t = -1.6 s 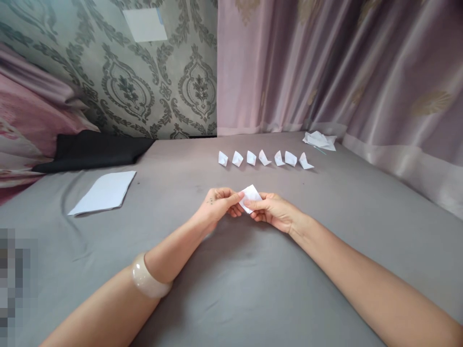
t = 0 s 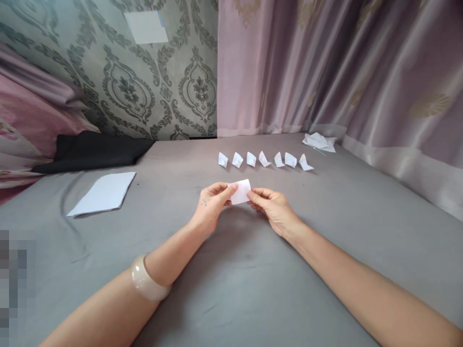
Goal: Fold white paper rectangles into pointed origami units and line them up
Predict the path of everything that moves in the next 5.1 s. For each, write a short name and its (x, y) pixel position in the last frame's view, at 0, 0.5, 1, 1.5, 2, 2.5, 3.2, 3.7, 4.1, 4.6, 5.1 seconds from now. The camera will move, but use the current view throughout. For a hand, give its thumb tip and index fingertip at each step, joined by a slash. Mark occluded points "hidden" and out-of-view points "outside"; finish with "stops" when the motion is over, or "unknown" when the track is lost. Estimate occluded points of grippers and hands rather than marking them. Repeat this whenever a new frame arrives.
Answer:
folded white origami paper: (240, 192) (247, 189) (247, 200) (245, 210) stops
left hand: (239, 185)/(237, 191) (242, 191)/(243, 192) (241, 202)/(248, 203) (232, 215)/(246, 213) (229, 207)/(244, 209) (229, 206)/(244, 210) (226, 210)/(246, 213) (239, 216)/(244, 212) (239, 213)/(238, 211) (235, 207)/(237, 210) (233, 204)/(234, 210)
right hand: (247, 192)/(247, 192) (246, 196)/(248, 185) (255, 197)/(246, 201) (269, 224)/(248, 214) (263, 234)/(246, 223) (261, 235)/(247, 223) (257, 235)/(242, 223) (258, 221)/(244, 212) (248, 217)/(247, 213) (255, 211)/(250, 213) (256, 206)/(254, 214)

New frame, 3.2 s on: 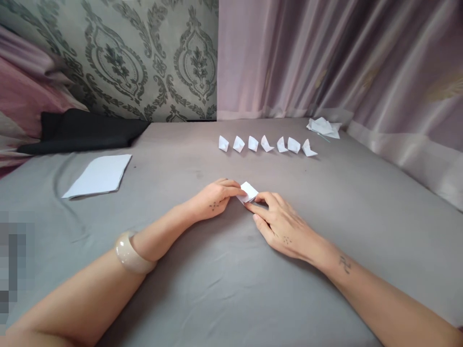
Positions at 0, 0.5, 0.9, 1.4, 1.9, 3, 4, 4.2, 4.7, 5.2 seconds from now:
left hand: (228, 194)/(248, 197) (241, 200)/(246, 196) (241, 197)/(240, 195) (237, 191)/(239, 194) (235, 188)/(236, 194) (237, 188)/(232, 194) (237, 191)/(245, 196) (238, 198)/(240, 198) (225, 199)/(230, 203) (227, 190)/(232, 198)
right hand: (259, 218)/(244, 207) (261, 205)/(246, 196) (250, 201)/(249, 197) (257, 195)/(252, 197) (258, 190)/(256, 198) (257, 190)/(259, 199) (260, 199)/(248, 197) (249, 199)/(245, 188) (249, 193)/(244, 189) (247, 186)/(242, 187)

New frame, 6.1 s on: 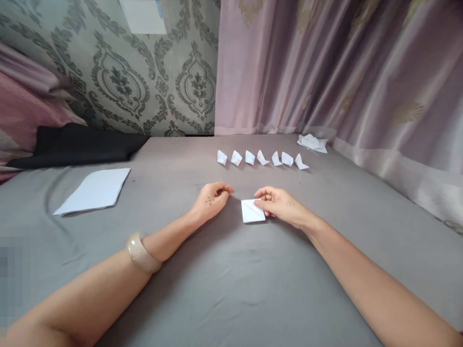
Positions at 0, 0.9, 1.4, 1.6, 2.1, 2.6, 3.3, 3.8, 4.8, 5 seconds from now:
folded white origami paper: (253, 210) (246, 197) (243, 200) stops
left hand: (225, 195)/(233, 193) (238, 197)/(241, 198) (237, 204)/(232, 210) (237, 203)/(236, 208) (235, 199)/(233, 206) (237, 200)/(228, 209) (234, 200)/(229, 207) (235, 199)/(244, 203) (237, 201)/(240, 203) (237, 202)/(241, 205)
right hand: (254, 202)/(254, 199) (255, 196)/(249, 198) (253, 205)/(248, 208) (252, 205)/(247, 207) (251, 199)/(251, 207) (250, 199)/(253, 207) (250, 199)/(257, 205) (255, 200)/(243, 199) (245, 209)/(241, 203) (244, 208)/(240, 201)

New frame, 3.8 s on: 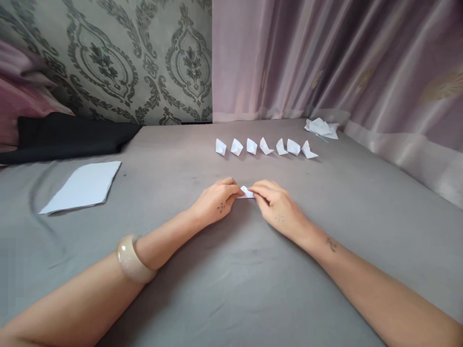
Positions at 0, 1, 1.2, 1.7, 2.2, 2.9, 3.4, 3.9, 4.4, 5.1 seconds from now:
folded white origami paper: (245, 193) (243, 192) (242, 193) (242, 189) (253, 202) (253, 189) stops
left hand: (235, 193)/(245, 197) (237, 195)/(241, 197) (238, 196)/(242, 200) (236, 187)/(238, 190) (252, 200)/(246, 208) (253, 191)/(248, 205) (249, 189)/(242, 207) (252, 192)/(247, 201) (247, 188)/(244, 191) (251, 193)/(245, 193)
right hand: (257, 194)/(244, 193) (246, 204)/(242, 197) (246, 203)/(240, 195) (248, 192)/(242, 194) (253, 201)/(252, 205) (252, 196)/(249, 197) (254, 198)/(248, 195) (249, 201)/(250, 204) (252, 193)/(252, 198) (251, 195)/(247, 199)

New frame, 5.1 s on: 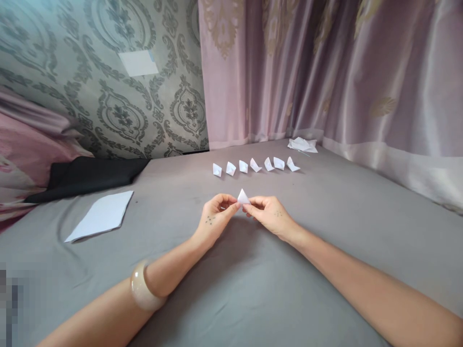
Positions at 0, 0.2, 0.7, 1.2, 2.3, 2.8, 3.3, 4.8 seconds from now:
folded white origami paper: (242, 199) (242, 199) (242, 199) (242, 210) (240, 200) (240, 206) (241, 211) (235, 208)
right hand: (242, 205)/(240, 210) (243, 205)/(241, 213) (245, 197)/(241, 206) (247, 200)/(245, 209) (245, 202)/(244, 199) (237, 207)/(234, 212) (235, 210)/(235, 221) (244, 212)/(235, 207)

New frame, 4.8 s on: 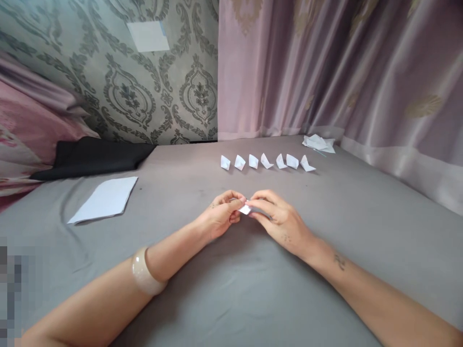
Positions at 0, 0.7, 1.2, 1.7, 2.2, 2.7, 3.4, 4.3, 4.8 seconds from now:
folded white origami paper: (245, 207) (249, 210) (248, 208) (248, 210) (249, 210) (249, 214) (249, 218) (250, 209) (249, 209)
left hand: (252, 199)/(242, 201) (253, 210)/(252, 205) (251, 209)/(251, 209) (249, 212)/(252, 211) (250, 213)/(251, 213) (251, 219)/(248, 215) (246, 215)/(243, 214) (241, 214)/(244, 220) (244, 214)/(244, 216)
right hand: (254, 213)/(245, 207) (258, 210)/(249, 214) (257, 209)/(251, 216) (258, 211)/(254, 220) (258, 212)/(261, 224) (255, 216)/(260, 228) (258, 211)/(252, 216) (264, 217)/(244, 207) (257, 215)/(258, 219)

